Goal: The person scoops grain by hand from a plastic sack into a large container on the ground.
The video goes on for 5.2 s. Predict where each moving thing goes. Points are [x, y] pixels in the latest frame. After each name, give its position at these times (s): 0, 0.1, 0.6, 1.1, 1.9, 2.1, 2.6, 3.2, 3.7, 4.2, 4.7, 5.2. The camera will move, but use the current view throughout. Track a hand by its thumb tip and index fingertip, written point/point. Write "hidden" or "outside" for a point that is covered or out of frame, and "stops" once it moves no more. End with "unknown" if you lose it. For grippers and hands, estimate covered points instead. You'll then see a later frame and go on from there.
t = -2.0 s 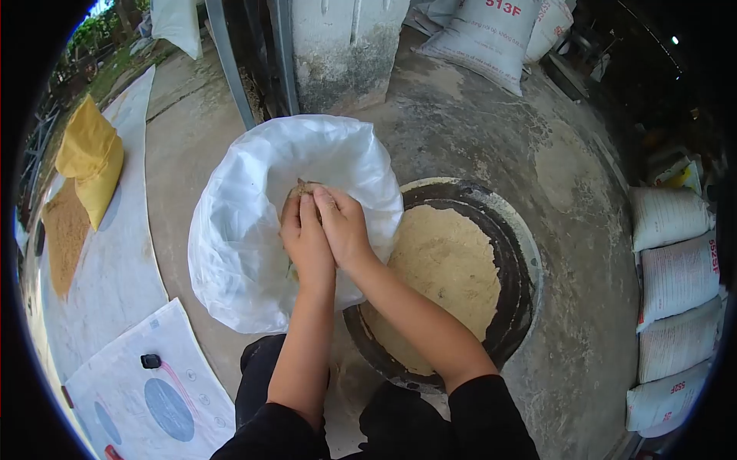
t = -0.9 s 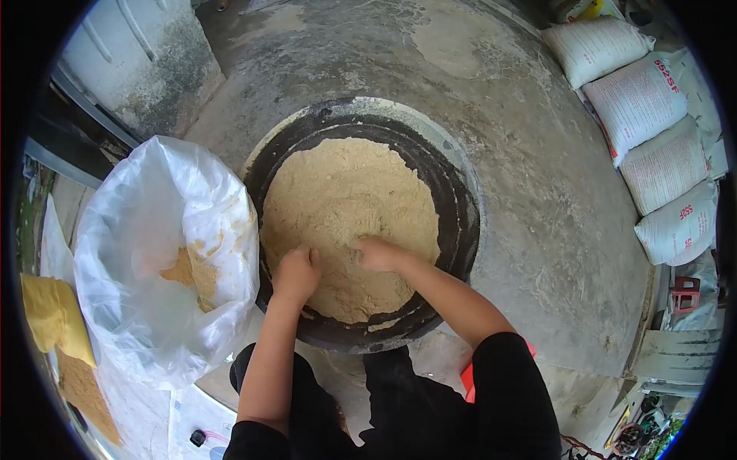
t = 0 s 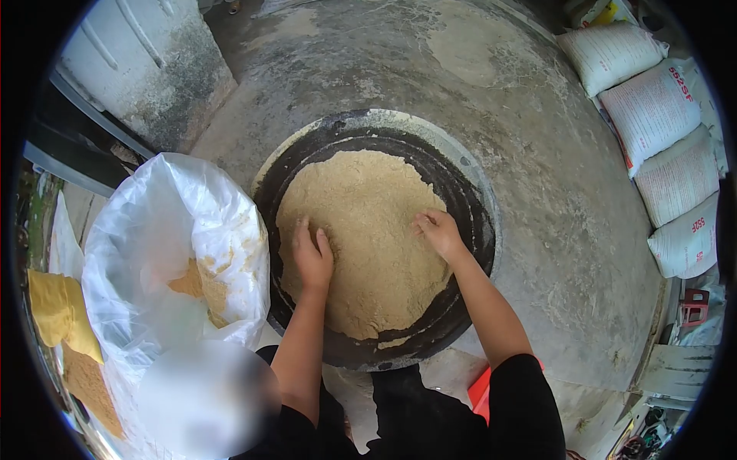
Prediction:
tan ground grain: [366, 239] [366, 239] [365, 235] [367, 237] [350, 239] [336, 231] [173, 266] [372, 240] [323, 227] [180, 244] [375, 245] [342, 239]
left hand: [322, 232]/[308, 215] [310, 227]/[294, 210] [325, 223]/[305, 205] [316, 219]/[316, 214] [321, 231]/[334, 222] [285, 231]/[305, 221] [155, 285]/[154, 264] [343, 240]/[341, 236] [272, 232]/[292, 223] [167, 261]/[176, 244] [338, 240]/[332, 237] [303, 231]/[320, 225]
right hand: [416, 218]/[413, 221] [418, 214]/[415, 216] [409, 219]/[405, 223] [408, 209]/[405, 214] [376, 214]/[353, 218] [361, 208]/[331, 213] [162, 267]/[164, 262] [402, 219]/[389, 221] [337, 208]/[310, 210] [173, 238]/[173, 239] [412, 216]/[404, 221] [362, 223]/[350, 224]

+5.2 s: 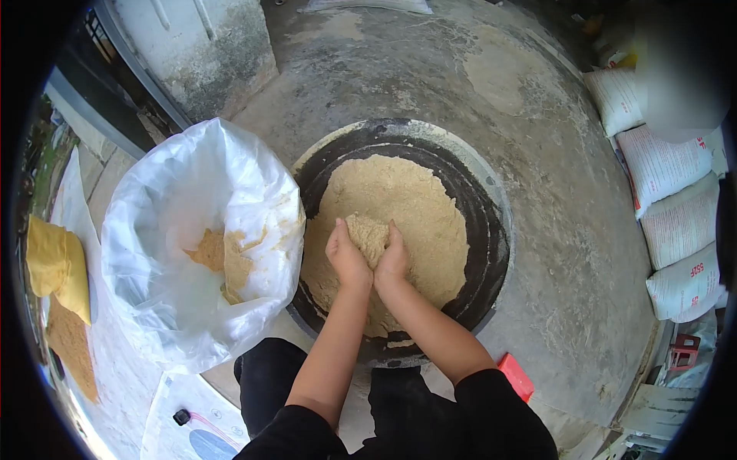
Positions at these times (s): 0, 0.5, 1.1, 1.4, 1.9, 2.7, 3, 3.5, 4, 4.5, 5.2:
tan ground grain: [367, 237] [211, 233] [389, 244] [378, 253] [341, 215] [391, 244] [391, 244] [393, 264] [264, 228] [380, 235] [379, 220]
left hand: [337, 221]/[354, 219] [171, 235]/[176, 216] [369, 236]/[362, 225] [370, 244]/[370, 246] [285, 209]/[311, 203] [260, 221]/[260, 202] [358, 234]/[355, 229] [375, 252]/[382, 251] [224, 225]/[251, 199] [252, 225]/[253, 201] [355, 211]/[363, 209]
right hand: [393, 223]/[379, 223] [207, 199]/[199, 204] [427, 225]/[412, 228] [395, 244]/[388, 246] [360, 193]/[337, 192] [296, 195]/[275, 194] [438, 228]/[419, 229] [400, 254]/[385, 257] [305, 187]/[278, 191] [295, 190]/[272, 194] [409, 203]/[390, 203]

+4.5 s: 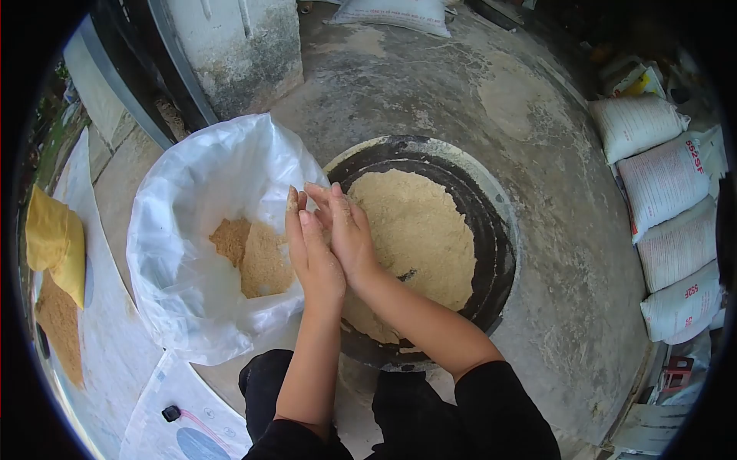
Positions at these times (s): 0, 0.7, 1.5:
tan ground grain: [412, 236] [397, 229] [232, 226]
left hand: [299, 214]/[295, 194] [376, 218]/[382, 218] [209, 230]/[226, 213]
right hand: [340, 187]/[312, 190] [424, 216]/[406, 215] [270, 182]/[246, 191]

